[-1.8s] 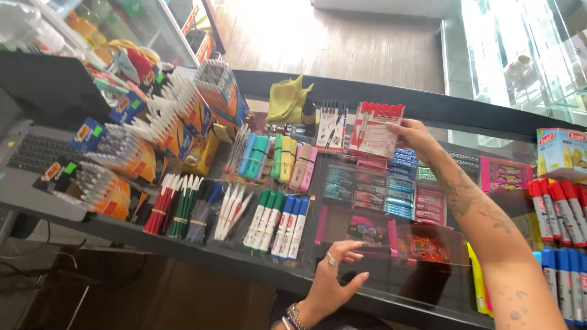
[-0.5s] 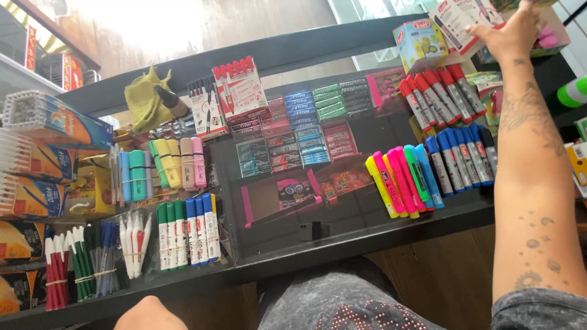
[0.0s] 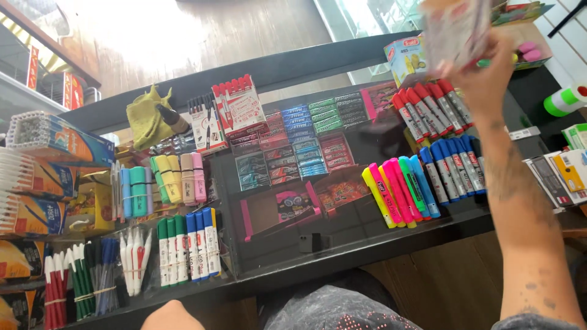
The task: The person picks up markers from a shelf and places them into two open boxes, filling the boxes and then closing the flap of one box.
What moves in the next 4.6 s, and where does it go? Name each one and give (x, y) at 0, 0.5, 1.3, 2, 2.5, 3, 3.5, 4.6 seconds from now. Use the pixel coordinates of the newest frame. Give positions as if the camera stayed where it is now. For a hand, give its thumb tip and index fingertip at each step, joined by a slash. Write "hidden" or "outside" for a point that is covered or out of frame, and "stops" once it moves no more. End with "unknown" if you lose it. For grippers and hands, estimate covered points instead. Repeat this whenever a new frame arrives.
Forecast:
open white Trabi 411 Plus marker box: (456, 32) (337, 208) (286, 214) (288, 194) (283, 191) (265, 208) (271, 222) (275, 233)
open white Trabi 411 Plus marker box: hidden (444, 50) (444, 50) (390, 95) (322, 150) (291, 189) (308, 216) (317, 220)
right hand: (440, 68)/(479, 44) (337, 245)/(359, 207) (447, 70)/(457, 47) unknown

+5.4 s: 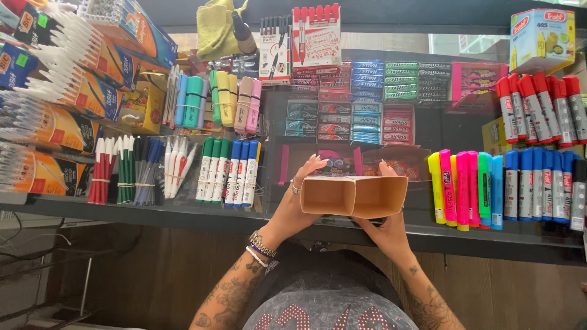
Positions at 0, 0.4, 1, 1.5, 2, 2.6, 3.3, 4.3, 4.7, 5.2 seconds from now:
open white Trabi 411 Plus marker box: (327, 195) (328, 198) (326, 199) (328, 198) (329, 198) (329, 197) (324, 186) stops
left hand: (336, 208)/(314, 158) (335, 210)/(316, 164) (334, 210)/(313, 165) (336, 209)/(315, 164) (334, 209)/(314, 164) (337, 207)/(311, 160) (310, 197)/(300, 150) (323, 200)/(300, 150) (318, 196)/(295, 150) (321, 196)/(300, 151)
right hand: (358, 213)/(367, 185) (362, 208)/(364, 190) (360, 212)/(364, 195) (361, 212)/(365, 196) (360, 213)/(366, 198) (357, 216)/(365, 198) (386, 208)/(396, 174) (358, 216)/(392, 174) (369, 212)/(401, 173) (370, 214)/(396, 175)

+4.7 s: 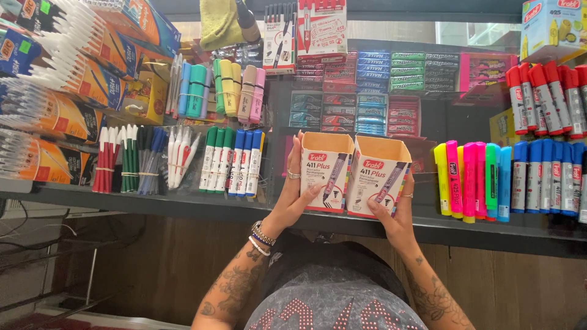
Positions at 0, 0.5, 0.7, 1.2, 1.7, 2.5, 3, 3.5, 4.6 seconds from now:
open white Trabi 411 Plus marker box: (326, 172) (328, 172) (329, 173) (331, 172) (340, 181) (336, 179) (330, 175) stops
open white Trabi 411 Plus marker box: (379, 177) (377, 179) (377, 180) (381, 179) (409, 211) (398, 212) (392, 206) (391, 203) (379, 184)
left hand: (320, 185)/(297, 139) (323, 186)/(302, 140) (324, 187)/(305, 141) (327, 191)/(305, 142) (334, 206)/(317, 157) (330, 200)/(313, 154) (347, 202)/(303, 140) (348, 206)/(307, 145) (343, 203)/(297, 137)
right hand: (372, 203)/(405, 164) (372, 205)/(400, 166) (372, 205)/(397, 166) (373, 208)/(402, 168) (430, 220)/(375, 173) (424, 227)/(375, 177) (421, 224)/(368, 173) (416, 215)/(375, 174) (381, 205)/(383, 182)

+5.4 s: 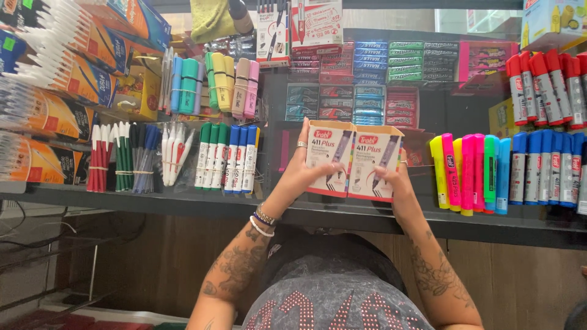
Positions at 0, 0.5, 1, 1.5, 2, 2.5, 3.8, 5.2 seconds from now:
open white Trabi 411 Plus marker box: (328, 159) (324, 134) (329, 118) (331, 117) (334, 119) (332, 148) (334, 163) (342, 164)
open white Trabi 411 Plus marker box: (375, 163) (375, 138) (383, 120) (379, 118) (385, 123) (387, 147) (369, 103) (369, 103)
left hand: (344, 167)/(310, 116) (322, 126)/(302, 113) (328, 97)/(301, 93) (326, 89)/(331, 105) (325, 98)/(311, 79) (343, 161)/(310, 102) (336, 186)/(322, 148) (340, 191)/(332, 149)
right hand: (376, 172)/(387, 142) (403, 126)/(393, 108) (411, 92)/(379, 108) (404, 92)/(372, 111) (400, 118)/(390, 104) (395, 160)/(414, 117) (540, 122)/(550, 108) (330, 194)/(328, 168)

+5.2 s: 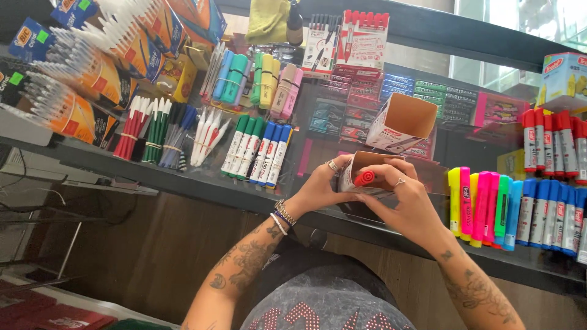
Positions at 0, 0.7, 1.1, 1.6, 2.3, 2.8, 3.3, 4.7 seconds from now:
grey marker with red cap: (365, 178) (362, 181) (357, 185) (354, 191) (351, 192) (356, 184) stops
grey marker with red cap: hidden hidden hidden hidden hidden (578, 119) (519, 187) (373, 183)
right hand: (359, 197)/(363, 173) (364, 188)/(357, 173) (359, 193)/(353, 176) (354, 199)/(350, 183) (586, 139)/outside (567, 123)/(586, 128) (498, 181)/outside (370, 192)/(369, 179)

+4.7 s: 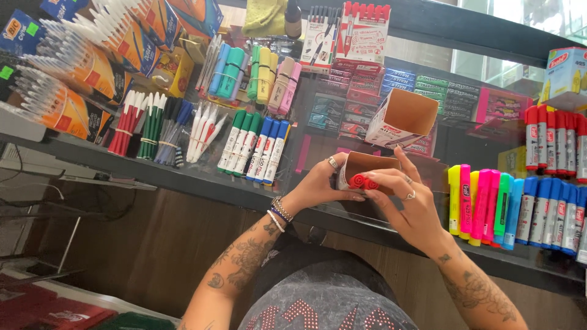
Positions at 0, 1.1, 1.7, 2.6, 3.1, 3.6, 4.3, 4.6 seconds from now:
grey marker with red cap: (356, 182) (352, 185) (353, 189) (347, 186) (339, 183) (339, 185) (346, 183) (348, 184)
grey marker with red cap: (371, 183) (364, 187) (368, 190) (359, 188) (352, 185) (352, 187) (358, 185) (360, 186)
right hand: (367, 192)/(367, 179) (354, 195)/(356, 170) (350, 202)/(352, 172) (447, 269)/(477, 212) outside/(563, 307) outside (573, 149)/outside (586, 137)/outside

